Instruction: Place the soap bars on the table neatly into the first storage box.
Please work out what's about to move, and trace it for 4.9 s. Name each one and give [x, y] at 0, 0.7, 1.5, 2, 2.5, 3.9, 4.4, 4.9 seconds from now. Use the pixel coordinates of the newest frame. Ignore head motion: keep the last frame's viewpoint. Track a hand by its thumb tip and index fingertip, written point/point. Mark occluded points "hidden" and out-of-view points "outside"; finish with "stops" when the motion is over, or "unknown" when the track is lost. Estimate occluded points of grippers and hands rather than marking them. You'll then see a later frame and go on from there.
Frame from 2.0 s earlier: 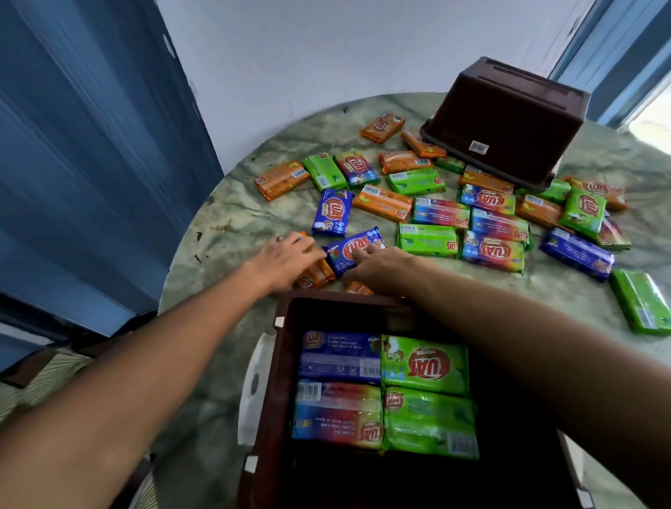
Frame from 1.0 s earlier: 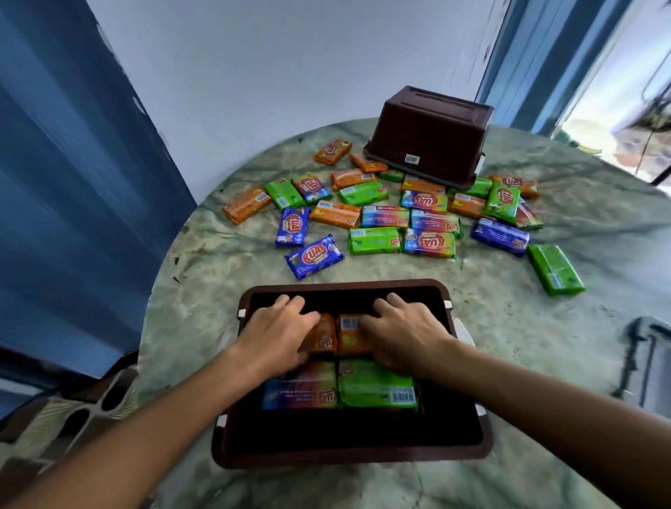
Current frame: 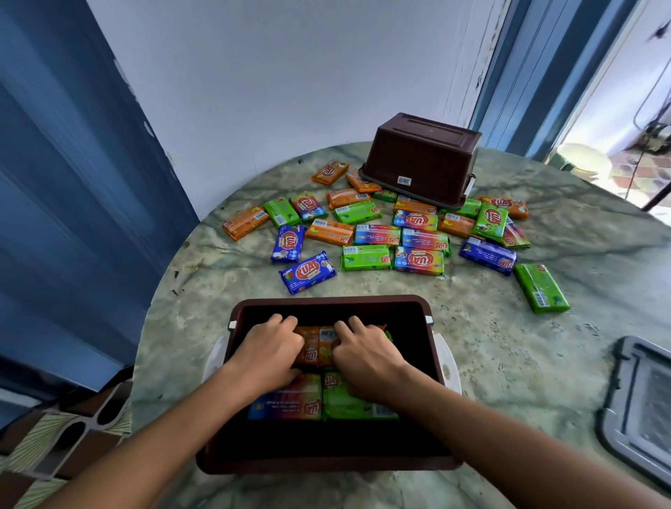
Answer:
orange soap bar: [301, 346] [286, 343] stops
orange soap bar: [335, 345] [351, 343] stops
blue soap bar: [308, 273] [313, 273] [313, 263] [291, 343] [288, 392] [304, 401] [288, 395] [294, 400]
green soap bar: [367, 257] [360, 258] [362, 261] [354, 350] [347, 386] stops
left hand: [302, 363]/[297, 342] [315, 271]/[316, 259] [314, 280]/[318, 246] [275, 373]/[308, 319] [273, 402]/[300, 362] [307, 448]/[316, 346] [294, 416]/[317, 331] [300, 423]/[314, 336]
right hand: [343, 359]/[340, 347] [354, 248]/[346, 245] [351, 276]/[355, 249] [352, 378]/[337, 321] [353, 427]/[339, 379] [355, 348]/[368, 328] [344, 412]/[342, 343] [342, 425]/[345, 340]

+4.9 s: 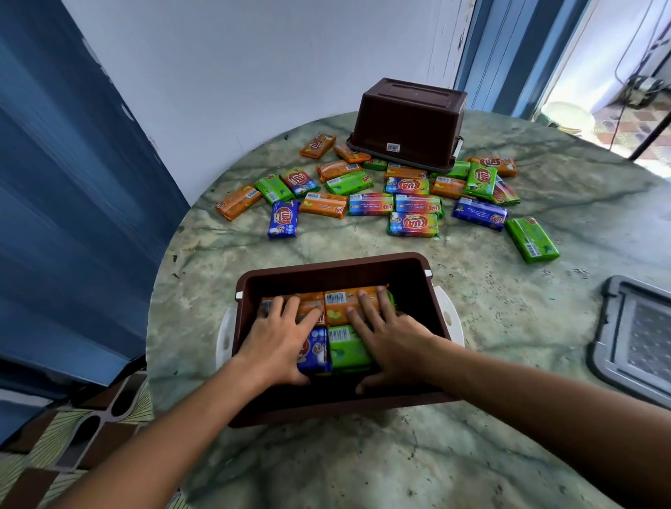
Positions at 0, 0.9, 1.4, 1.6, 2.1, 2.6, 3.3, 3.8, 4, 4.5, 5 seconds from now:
blue soap bar: [309, 351] [315, 355] [273, 282] stops
green soap bar: [354, 347] [355, 352] [336, 279] stops
blue soap bar: [283, 218] [283, 218] [283, 218] [283, 218] [283, 218] [283, 218] [283, 218] [287, 222] [283, 197] [277, 232] [282, 248]
orange soap bar: [324, 205] [324, 205] [324, 205] [324, 205] [324, 205] [324, 205] [324, 205] [326, 209] [323, 194] [316, 223] [318, 243]
brown storage box: [338, 341] [338, 341] [338, 341] [338, 341] [343, 341] [347, 333] [319, 275] stops
left hand: [315, 380]/[319, 301] [315, 385]/[318, 300] [317, 361]/[322, 300] [319, 365]/[321, 299] [278, 281]/[282, 257] [278, 272]/[291, 264] [278, 190]/[262, 202] [303, 218]/[288, 206] [291, 206]/[278, 175] [270, 247]/[278, 219] [271, 249]/[279, 235]
right hand: [354, 378]/[350, 302] [376, 374]/[367, 312] [354, 347]/[348, 322] [366, 371]/[350, 326] [358, 257]/[348, 235] [351, 258]/[351, 254] [308, 184]/[312, 192] [313, 216]/[311, 199] [309, 201]/[311, 183] [314, 233]/[301, 205] [321, 249]/[310, 233]

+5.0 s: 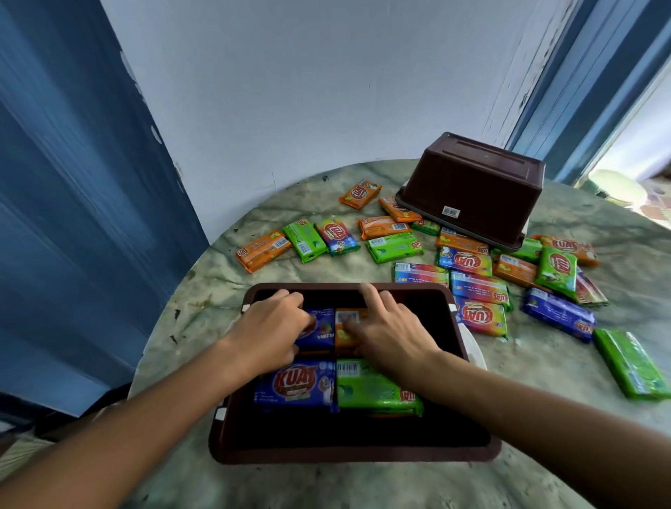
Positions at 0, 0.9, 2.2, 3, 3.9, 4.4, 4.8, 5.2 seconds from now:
blue soap bar: [311, 330] [306, 333] [296, 326] stops
orange soap bar: [356, 329] [362, 333] [371, 328] stops
orange soap bar: [263, 251] [263, 251] [260, 249] [298, 394] [288, 381] stops
green soap bar: [305, 239] [305, 239] [308, 245] [380, 379] [360, 369] [379, 372] stops
left hand: [300, 339]/[312, 317] [317, 358]/[320, 318] [265, 265]/[256, 241] [294, 411]/[313, 357] [339, 402]/[341, 315] [347, 418]/[346, 315] [352, 410]/[349, 315] [386, 399]/[378, 313]
right hand: [364, 346]/[351, 320] [360, 370]/[338, 303] [295, 255]/[315, 224] [397, 404]/[363, 348] [355, 405]/[347, 315] [402, 311]/[388, 332] [408, 303]/[377, 332] [401, 318]/[380, 339]

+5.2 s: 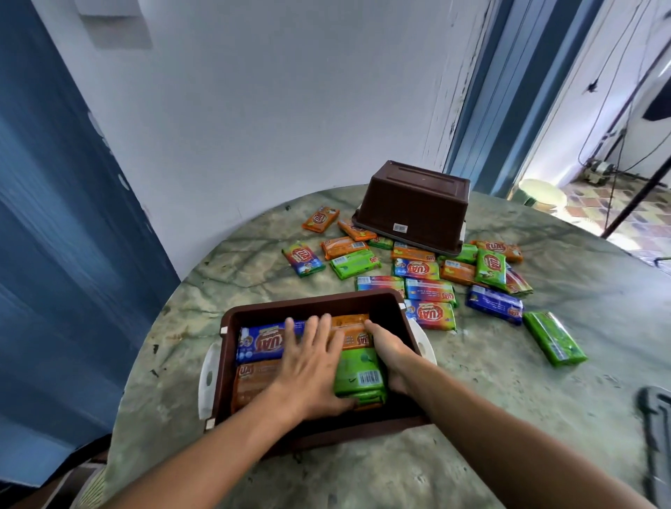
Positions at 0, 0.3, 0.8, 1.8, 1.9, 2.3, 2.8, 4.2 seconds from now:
brown storage box: [318, 373] [318, 373] [318, 373] [318, 373] [318, 373] [321, 381] [349, 411] [473, 419]
left hand: [357, 394]/[343, 321] [374, 387]/[361, 330] [345, 391]/[350, 346] [317, 410]/[315, 324] [311, 350]/[298, 303] [226, 324]/[245, 350] [232, 380]/[265, 407] [365, 424]/[391, 447]
right hand: [364, 322]/[348, 344] [365, 332]/[350, 348] [362, 334]/[349, 350] [341, 346]/[336, 341] [357, 327]/[350, 317] [404, 309]/[402, 342] [426, 324]/[425, 360] [516, 321]/[511, 351]

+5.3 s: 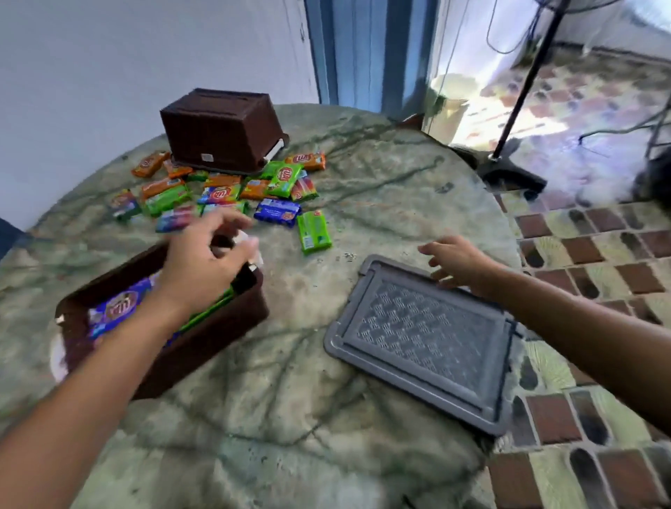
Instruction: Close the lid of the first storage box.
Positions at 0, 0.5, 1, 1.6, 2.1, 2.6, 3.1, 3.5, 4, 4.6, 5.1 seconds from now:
brown storage box: [163, 320] [163, 320] [163, 320] [163, 320] [163, 320] [163, 320] [163, 320] [163, 320] [186, 343] [189, 346] [200, 343]
grey box lid: [421, 336] [432, 335] [401, 281] [160, 298] [161, 293] [165, 295] [159, 299] stops
left hand: [257, 238]/[255, 226] [382, 303]/[361, 283] [327, 261]/[311, 246] [73, 359]/[58, 341] [80, 346]/[65, 333] [85, 351]/[76, 355] [98, 339]/[61, 326] [98, 339]/[62, 325] [81, 347]/[63, 331] [80, 346]/[63, 326] [80, 346]/[71, 334]
right hand: [417, 249]/[419, 257] [520, 329]/[512, 336] [483, 253]/[480, 253] [234, 236]/[229, 237] [233, 234]/[226, 235] [227, 239]/[253, 241] [209, 262]/[228, 227] [208, 264]/[228, 231] [230, 248]/[228, 231] [229, 252]/[227, 235] [226, 254]/[231, 242]

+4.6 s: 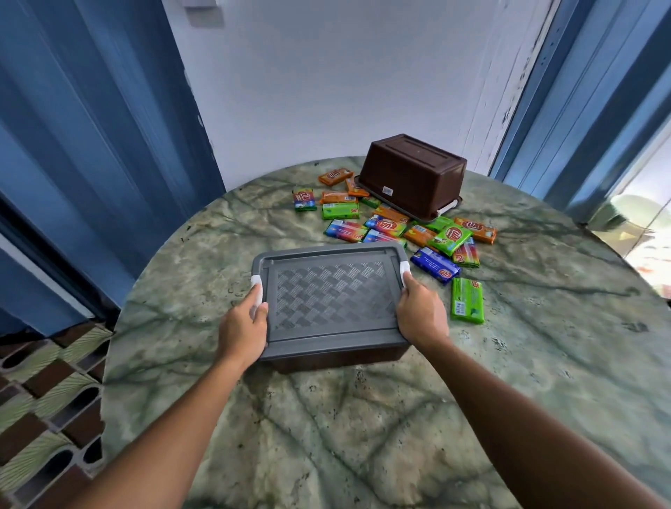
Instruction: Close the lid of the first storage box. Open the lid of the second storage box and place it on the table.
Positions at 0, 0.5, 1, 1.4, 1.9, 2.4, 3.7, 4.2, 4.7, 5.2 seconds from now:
brown storage box with grey lid: [412, 175] [412, 175] [412, 175] [412, 175] [412, 175] [412, 175] [414, 179] [419, 123] [456, 168] [457, 147]
left hand: [262, 303]/[257, 281] [262, 303]/[257, 289] [422, 278]/[412, 254] [520, 281]/[491, 259] [522, 221]/[501, 203] [569, 196]/[545, 179] [405, 141]/[398, 158] [420, 103]/[430, 117] [461, 176]/[446, 174] [470, 160]/[459, 161]
right hand: [406, 288]/[405, 271] [400, 287]/[404, 278] [471, 300]/[444, 253] [581, 269]/[546, 229] [556, 218]/[526, 196] [572, 180]/[545, 163] [430, 138]/[432, 150] [444, 92]/[442, 107] [489, 126]/[484, 138] [506, 136]/[500, 133]

